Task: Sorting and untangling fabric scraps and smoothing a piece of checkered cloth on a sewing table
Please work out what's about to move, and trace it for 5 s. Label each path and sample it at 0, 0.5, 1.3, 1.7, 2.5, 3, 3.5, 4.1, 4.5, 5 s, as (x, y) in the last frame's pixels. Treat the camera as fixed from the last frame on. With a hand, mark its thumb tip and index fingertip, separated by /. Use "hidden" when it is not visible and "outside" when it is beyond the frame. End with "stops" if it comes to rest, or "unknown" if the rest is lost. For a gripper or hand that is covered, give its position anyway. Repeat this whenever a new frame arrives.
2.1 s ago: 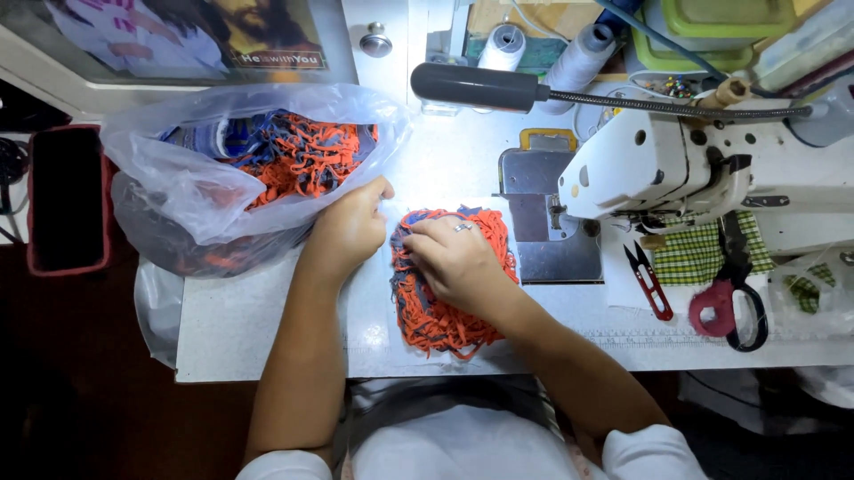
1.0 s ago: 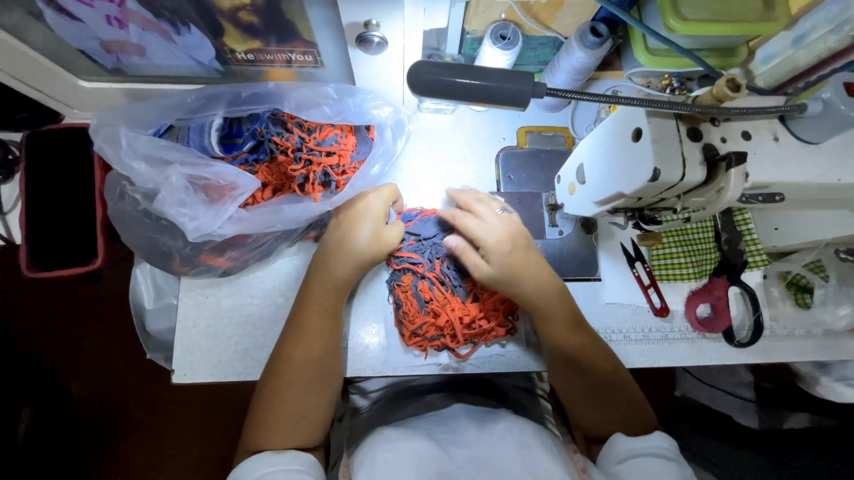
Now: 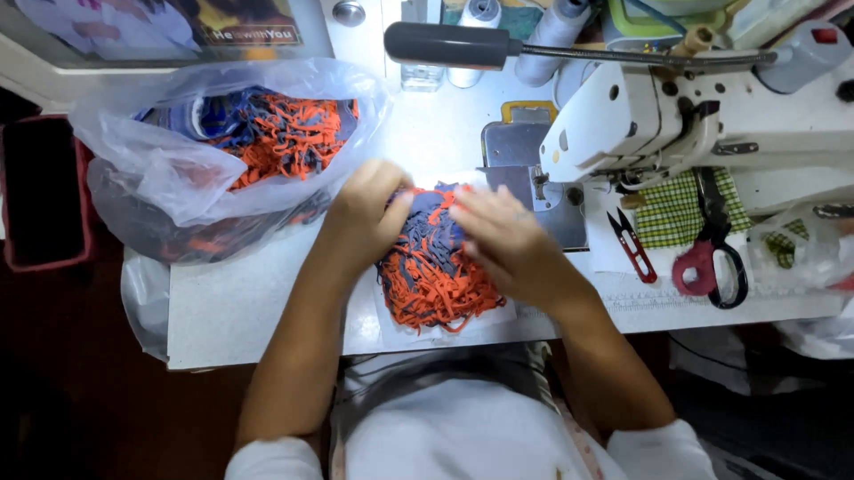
left hand: (410, 200)/(414, 190) (408, 306)/(405, 299) (379, 236)/(379, 234) (344, 224)/(340, 228) (470, 305)/(457, 253) (494, 318)/(484, 256) (492, 313)/(478, 253) (397, 334)/(391, 305) (397, 321)/(395, 304) (372, 309)/(371, 297)
right hand: (461, 248)/(446, 211) (451, 318)/(439, 297) (438, 315)/(438, 310) (440, 316)/(439, 309) (503, 255)/(491, 224) (504, 299)/(512, 251) (621, 358)/(615, 333) (449, 334)/(444, 312) (438, 312)/(435, 303) (408, 309)/(398, 293)

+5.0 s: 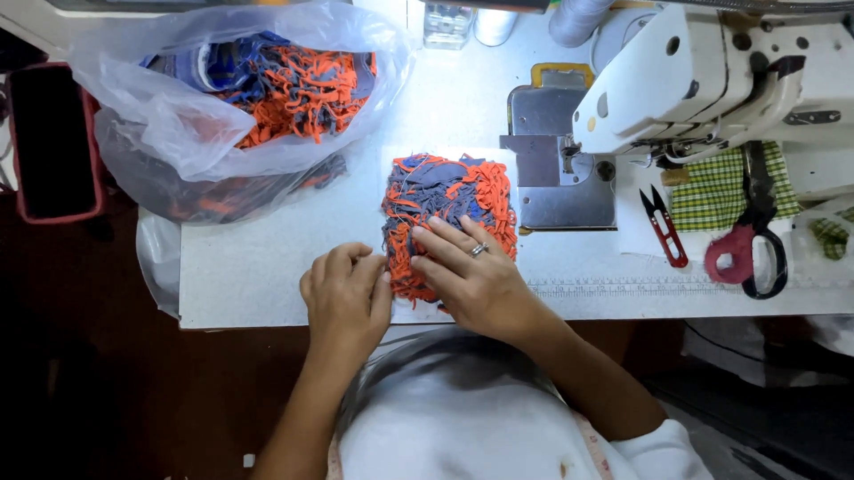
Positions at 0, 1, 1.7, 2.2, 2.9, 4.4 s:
left hand: (385, 278)/(385, 266) (429, 272)/(411, 213) (425, 322)/(420, 309) (433, 322)/(428, 320) (481, 315)/(479, 285) (451, 277)/(448, 242)
right hand: (424, 280)/(414, 264) (446, 272)/(463, 210) (461, 325)/(464, 309) (472, 291)/(480, 291) (489, 264)/(486, 253) (512, 264)/(505, 231)

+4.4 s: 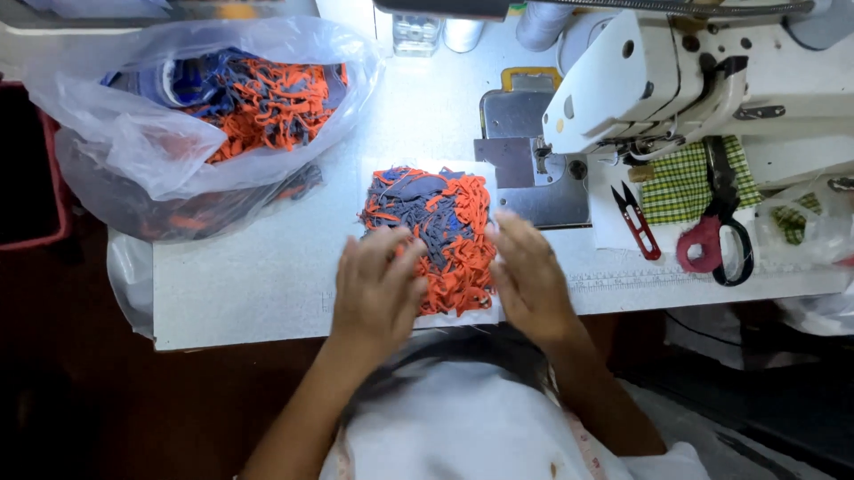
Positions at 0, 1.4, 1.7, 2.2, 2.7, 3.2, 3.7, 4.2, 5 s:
pile of orange and grey fabric scraps: (428, 240) (418, 238) (418, 238) (414, 235) (394, 229) stops
green checkered cloth: (693, 180) (693, 180) (741, 171) (731, 189) (718, 169) (759, 179) (673, 312) (453, 261) (436, 262)
left hand: (428, 283)/(424, 248) (503, 282)/(492, 215) (503, 280)/(493, 217) (503, 278)/(493, 217) (669, 224)/(675, 189) (711, 193)/(703, 158) (634, 290)/(662, 289) (429, 289)/(377, 213) (375, 257)/(384, 238)
right hand: (489, 266)/(479, 234) (617, 176)/(658, 150) (682, 147)/(671, 162) (748, 151)/(750, 143) (748, 170)/(741, 184) (842, 173)/outside (773, 332)/(770, 320) (512, 302)/(507, 274) (476, 252)/(468, 240)

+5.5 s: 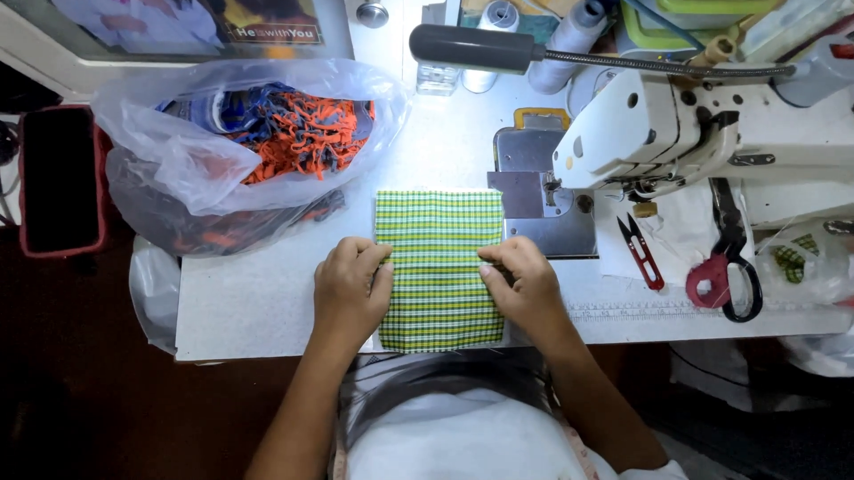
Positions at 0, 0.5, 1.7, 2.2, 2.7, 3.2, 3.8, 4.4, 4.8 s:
left hand: (386, 264)/(390, 251) (387, 261)/(389, 247) (453, 288)/(451, 232) (361, 250)/(366, 246) (382, 246)/(378, 257) (409, 240)/(407, 215) (474, 287)/(446, 219) (499, 293)/(480, 234) (500, 291)/(482, 234)
right hand: (480, 266)/(475, 250) (483, 256)/(478, 239) (417, 273)/(417, 214) (407, 276)/(407, 222) (404, 277)/(405, 223) (409, 272)/(408, 225) (448, 261)/(436, 230) (500, 207)/(497, 196) (605, 305)/(567, 226)

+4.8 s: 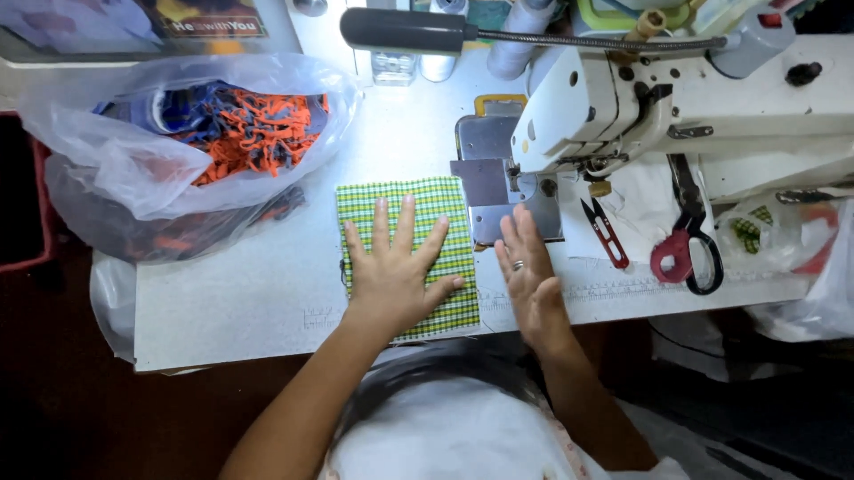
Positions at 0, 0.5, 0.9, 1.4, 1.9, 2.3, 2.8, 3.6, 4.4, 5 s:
left hand: (465, 279)/(444, 223) (463, 279)/(450, 224) (462, 279)/(450, 226) (462, 280)/(450, 227) (460, 281)/(450, 227) (461, 284)/(449, 228) (403, 285)/(403, 207) (293, 258)/(312, 202) (364, 257)/(347, 200) (436, 276)/(394, 216)
right hand: (560, 285)/(524, 209) (534, 269)/(504, 199) (544, 263)/(513, 199) (528, 266)/(501, 202) (540, 264)/(513, 201) (529, 263)/(508, 194) (385, 256)/(391, 199) (362, 268)/(369, 214) (369, 268)/(372, 215) (388, 268)/(382, 217)

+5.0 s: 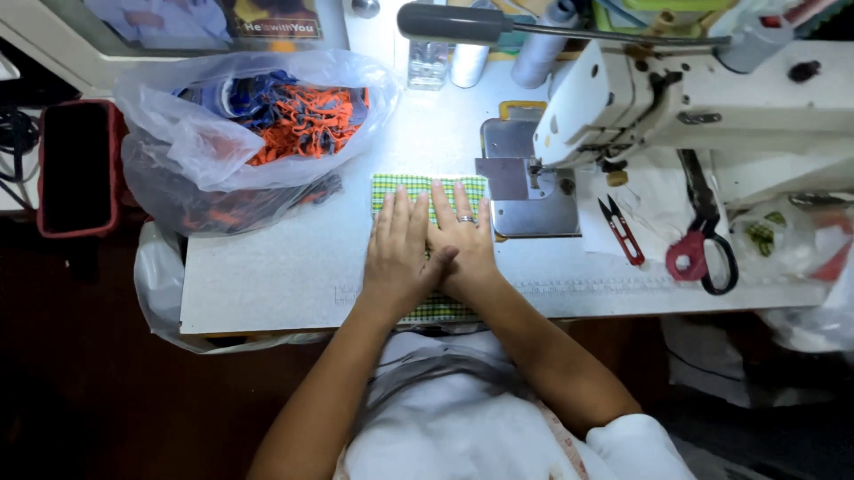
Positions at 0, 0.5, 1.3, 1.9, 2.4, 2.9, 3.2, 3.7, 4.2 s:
green checkered cloth: (431, 248) (465, 259) (529, 259) (520, 259) (516, 258) (525, 265) (525, 255) (531, 249) (533, 257)
left hand: (460, 251)/(423, 196) (492, 269)/(470, 209) (553, 268)/(535, 211) (557, 268)/(541, 214) (557, 274)/(551, 216) (568, 283)/(561, 214) (567, 273)/(562, 203) (570, 261)/(558, 199) (571, 266)/(563, 205)
right hand: (413, 249)/(411, 201) (443, 263)/(451, 212) (565, 183)/(562, 163) (571, 196)/(548, 181) (578, 192)/(563, 173) (551, 211)/(546, 192) (555, 205)/(549, 181) (570, 233)/(568, 205) (560, 257)/(566, 220)

